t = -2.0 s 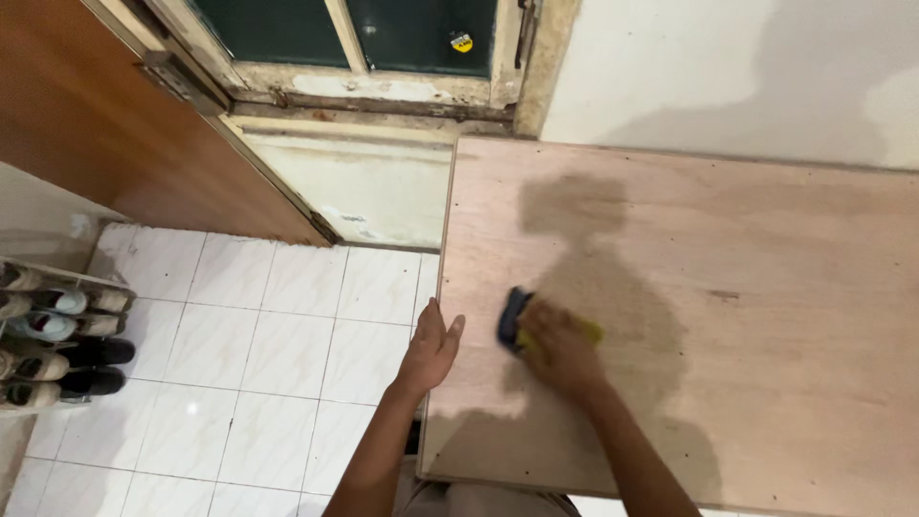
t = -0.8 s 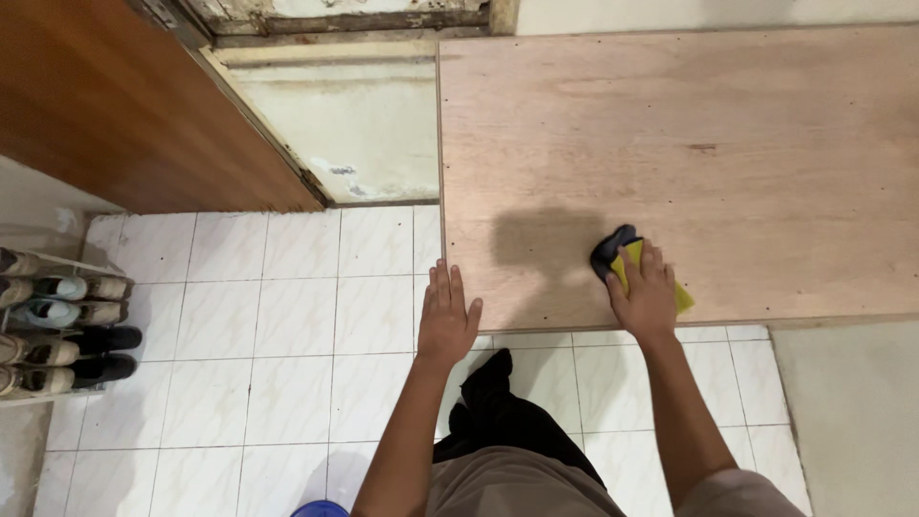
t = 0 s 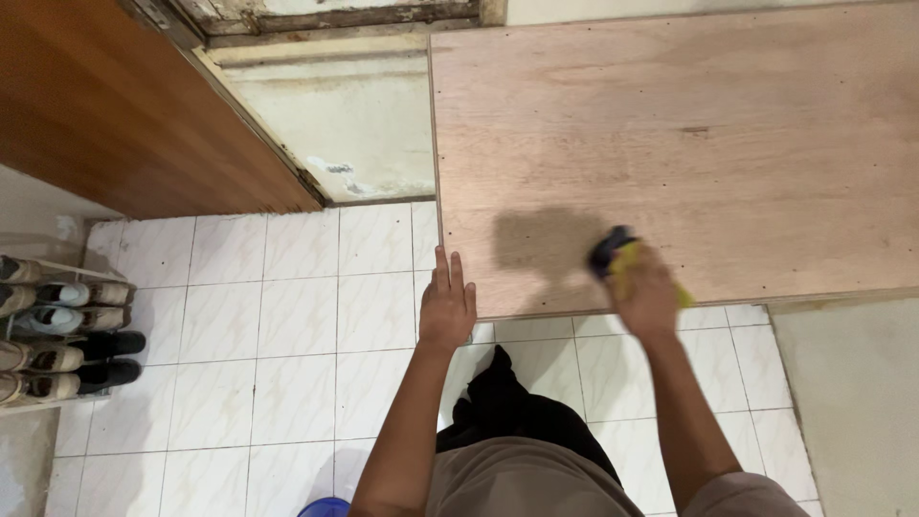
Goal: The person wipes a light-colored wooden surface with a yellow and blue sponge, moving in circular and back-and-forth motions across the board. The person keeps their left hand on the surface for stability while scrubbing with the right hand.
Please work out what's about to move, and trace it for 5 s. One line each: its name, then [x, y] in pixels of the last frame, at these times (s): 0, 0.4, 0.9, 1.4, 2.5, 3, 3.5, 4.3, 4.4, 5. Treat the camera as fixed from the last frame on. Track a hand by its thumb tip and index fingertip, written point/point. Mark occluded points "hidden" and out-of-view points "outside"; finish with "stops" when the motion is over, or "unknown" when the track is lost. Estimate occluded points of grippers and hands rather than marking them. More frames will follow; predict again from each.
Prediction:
yellow and dark blue sponge: [633, 271] [583, 263] [571, 293] [539, 246] [500, 266] [615, 244] [505, 223] [515, 171] [505, 179] [597, 152]
left hand: [472, 286]/[453, 254] [474, 282]/[456, 254] [482, 290]/[456, 255] [475, 283]/[458, 252] [479, 284]/[449, 250] [482, 293]/[452, 258] [473, 242]/[442, 213] [465, 183]/[441, 171] [463, 183]/[441, 169] [477, 197]/[443, 174]
right hand: [608, 273]/[632, 245] [556, 263]/[574, 246] [555, 316]/[567, 279] [522, 258]/[526, 237] [481, 288]/[479, 254] [589, 248]/[600, 219] [491, 247]/[485, 214] [500, 192]/[499, 167] [491, 203]/[488, 179] [575, 165]/[583, 138]

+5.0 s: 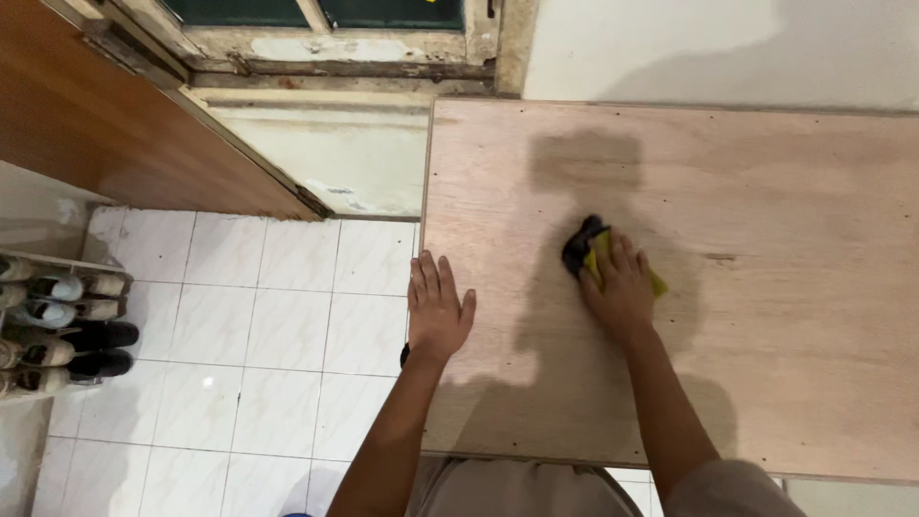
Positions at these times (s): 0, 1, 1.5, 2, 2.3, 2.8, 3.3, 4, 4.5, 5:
yellow and dark blue sponge: [609, 258] [611, 242] [492, 230] [596, 220] [559, 154] [544, 237] [538, 146] [589, 165] [498, 195] [593, 168]
left hand: [471, 292]/[438, 258] [471, 250]/[444, 217] [464, 240]/[436, 210] [476, 211]/[449, 180] [474, 205]/[447, 179] [475, 210]/[448, 187] [474, 205]/[448, 180] stops
right hand: [582, 271]/[596, 237] [587, 258]/[599, 220] [477, 256]/[474, 223] [574, 239]/[577, 209] [534, 170]/[551, 141] [534, 259]/[531, 231] [510, 154]/[529, 124] [568, 175]/[581, 146] [484, 221]/[481, 188] [572, 174]/[589, 149]

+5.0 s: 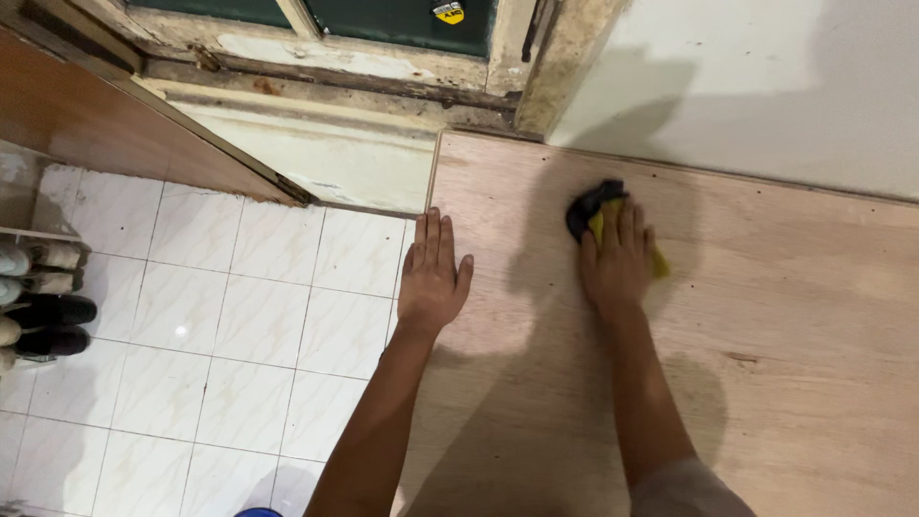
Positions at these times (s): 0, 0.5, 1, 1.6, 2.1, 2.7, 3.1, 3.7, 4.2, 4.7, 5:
yellow and dark blue sponge: [613, 228] [508, 263] [611, 218] [531, 305] [612, 198] [572, 312] [639, 208] [548, 300] [578, 206] [582, 301] [633, 219]
right hand: [588, 233]/[612, 202] [482, 288]/[482, 249] [583, 221]/[607, 189] [514, 336]/[508, 296] [585, 205]/[609, 173] [551, 334]/[553, 298] [610, 208]/[642, 182] [541, 342]/[531, 306] [549, 218]/[569, 182] [562, 322]/[567, 284] [604, 223]/[629, 192]

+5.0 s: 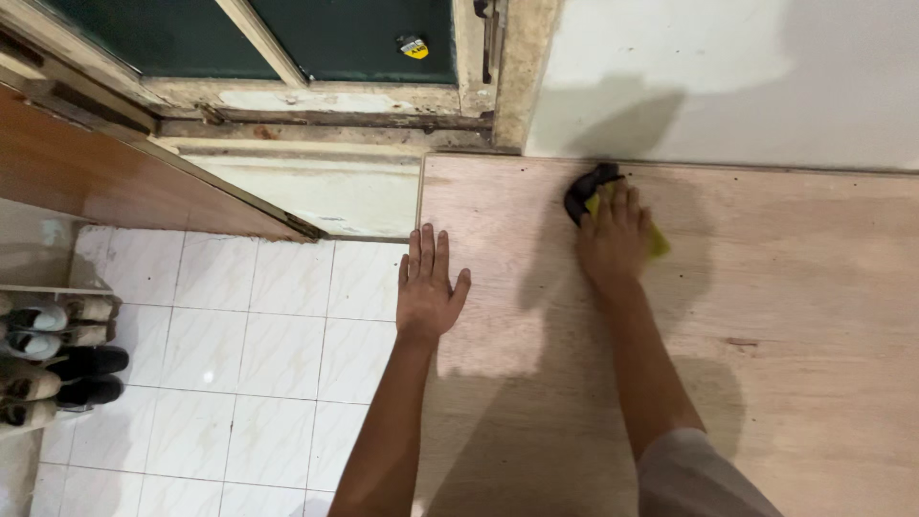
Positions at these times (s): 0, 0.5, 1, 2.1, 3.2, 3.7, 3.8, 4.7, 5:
yellow and dark blue sponge: [613, 211] [518, 287] [628, 203] [627, 201] [581, 197] [566, 315] [612, 293] [585, 302] [680, 211]
left hand: [466, 271]/[440, 233] [452, 263]/[439, 227] stops
right hand: [585, 218]/[606, 186] [501, 315]/[497, 278] [599, 214]/[623, 184] [601, 206]/[627, 176] [556, 212]/[576, 185] [551, 343]/[547, 302] [594, 311]/[607, 273] [574, 329]/[571, 288] [650, 218]/[670, 181]

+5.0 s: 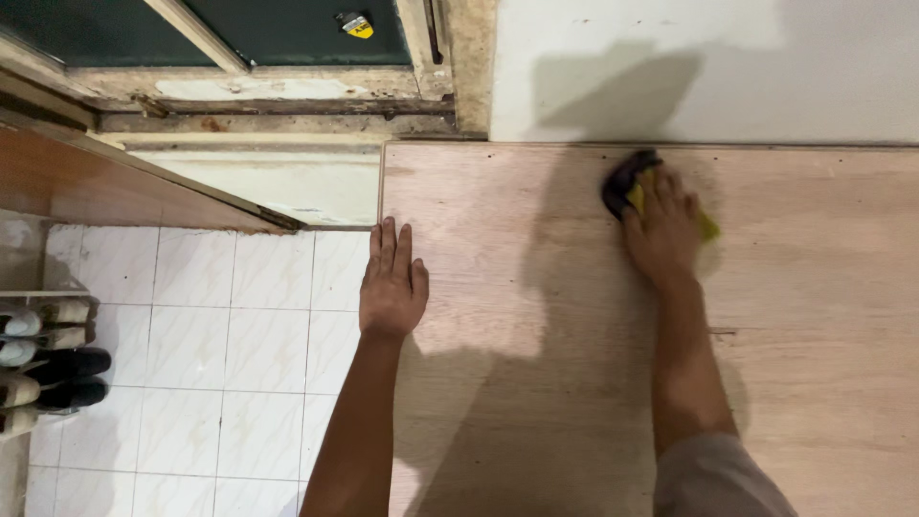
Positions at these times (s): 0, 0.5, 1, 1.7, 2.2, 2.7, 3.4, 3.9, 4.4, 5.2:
yellow and dark blue sponge: [653, 198] [477, 284] [613, 222] [541, 304] [553, 184] [542, 336] [479, 302] [622, 390] [485, 359] [553, 402]
left hand: [416, 263]/[404, 228] [416, 259]/[402, 224] [416, 258]/[403, 222] [419, 257]/[405, 223] [420, 256]/[404, 222] [420, 253]/[405, 218] [420, 255]/[401, 217] [435, 303]/[408, 259] [424, 421]/[402, 377] [427, 429]/[411, 383]
right hand: [623, 207]/[642, 167] [456, 313]/[449, 275] [587, 234]/[600, 196] [524, 334]/[523, 292] [526, 200]/[544, 163] [526, 366]/[523, 321] [459, 329]/[459, 290] [597, 408]/[616, 373] [462, 379]/[467, 342] [524, 411]/[560, 378]

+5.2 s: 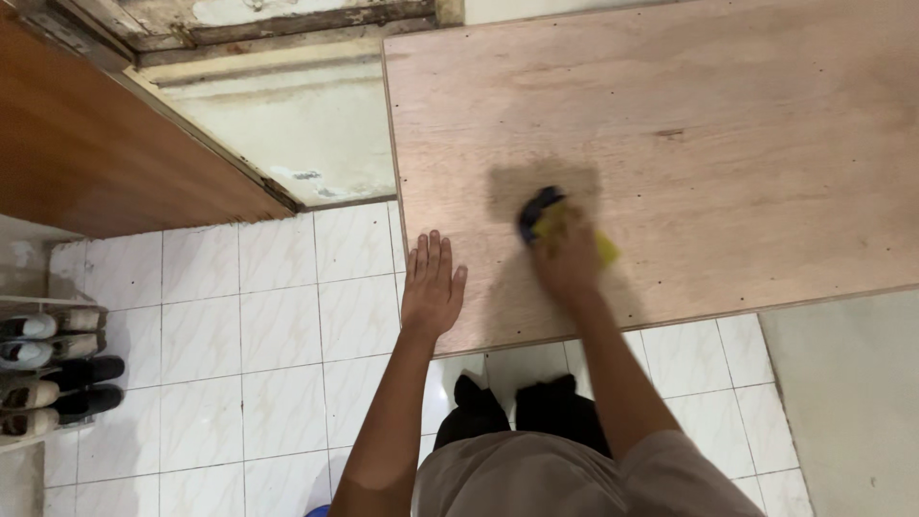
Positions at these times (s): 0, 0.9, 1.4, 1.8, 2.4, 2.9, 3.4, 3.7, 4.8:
yellow and dark blue sponge: [563, 230] [610, 235] [547, 309] [658, 247] [577, 302] [649, 239] [573, 301] [657, 259] [659, 217]
left hand: [462, 271]/[443, 240] [465, 268]/[440, 231] [460, 266]/[435, 229] [462, 266]/[436, 229] [463, 267]/[438, 230] [463, 268]/[438, 230] [465, 269]/[437, 231] [493, 255]/[461, 217] [503, 242]/[478, 211]
right hand: [541, 242]/[565, 211] [581, 247]/[605, 220] [531, 335]/[531, 300] [629, 255]/[654, 226] [560, 330]/[561, 293] [621, 244]/[650, 218] [553, 329]/[553, 292] [629, 276]/[643, 243] [629, 225]/[651, 197]

